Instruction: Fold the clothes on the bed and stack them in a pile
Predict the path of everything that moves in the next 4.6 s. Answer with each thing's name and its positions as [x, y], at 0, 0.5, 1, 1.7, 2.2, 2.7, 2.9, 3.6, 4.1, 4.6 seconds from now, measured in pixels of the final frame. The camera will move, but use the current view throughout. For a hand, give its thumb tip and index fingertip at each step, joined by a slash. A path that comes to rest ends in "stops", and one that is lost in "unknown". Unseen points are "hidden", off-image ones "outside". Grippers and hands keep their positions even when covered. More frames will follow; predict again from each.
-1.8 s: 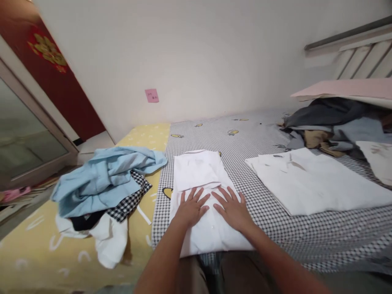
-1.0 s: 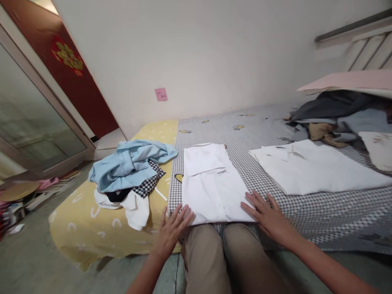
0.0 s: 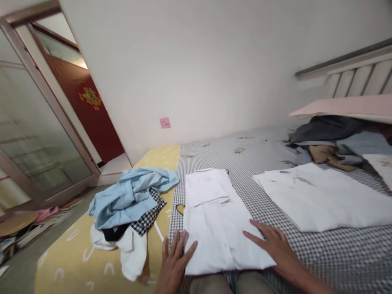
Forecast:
white collared shirt with blue label: [217, 222] [221, 226] [226, 248] [220, 214] [212, 214] [217, 216] stops
left hand: [186, 254]/[195, 242] [193, 268]/[198, 251] [182, 271]/[191, 265] [189, 185]/[198, 194] [184, 186]/[193, 190] [188, 234]/[175, 220] [176, 236]/[167, 217] [204, 211]/[201, 201] [205, 210]/[201, 201] [174, 230]/[176, 220]
right hand: [260, 247]/[244, 233] [266, 246]/[258, 244] [285, 267]/[277, 264] [230, 187]/[231, 193] [215, 186]/[211, 177] [205, 200]/[203, 193] [205, 200]/[203, 193] [214, 207]/[209, 194] [250, 231]/[244, 216] [254, 218]/[251, 204]

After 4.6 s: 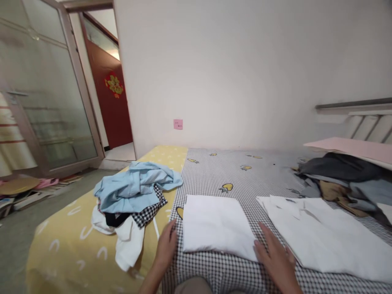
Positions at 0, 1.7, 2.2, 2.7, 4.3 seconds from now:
white collared shirt with blue label: [216, 225] [209, 196] [234, 230] [236, 232] [234, 238]
right hand: [255, 237]/[253, 223] [213, 193]/[208, 188] [237, 242]/[232, 234] [286, 278]/[287, 280] [223, 205]/[218, 199]

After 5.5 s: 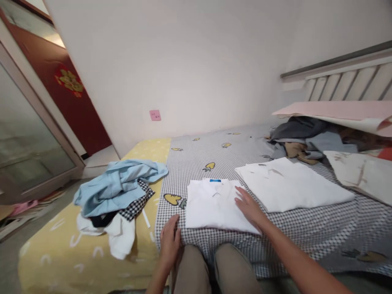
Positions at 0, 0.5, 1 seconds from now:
left hand: [179, 226]/[179, 216] [187, 219]/[183, 228] [191, 212]/[187, 223]
right hand: [236, 197]/[234, 190] [253, 248]/[252, 242] [250, 228]/[250, 231]

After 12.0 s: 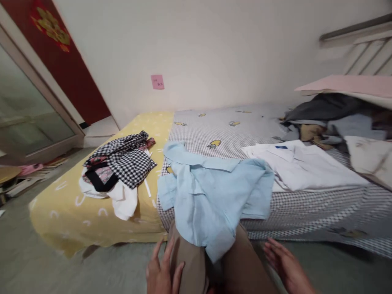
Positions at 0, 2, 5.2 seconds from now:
light blue shirt: [211, 194] [204, 222] [204, 169]
left hand: [175, 258]/[172, 241] [137, 221]/[139, 222] [168, 135]/[167, 128]
right hand: [269, 243]/[270, 240] [270, 199]/[277, 210] [233, 131]/[241, 120]

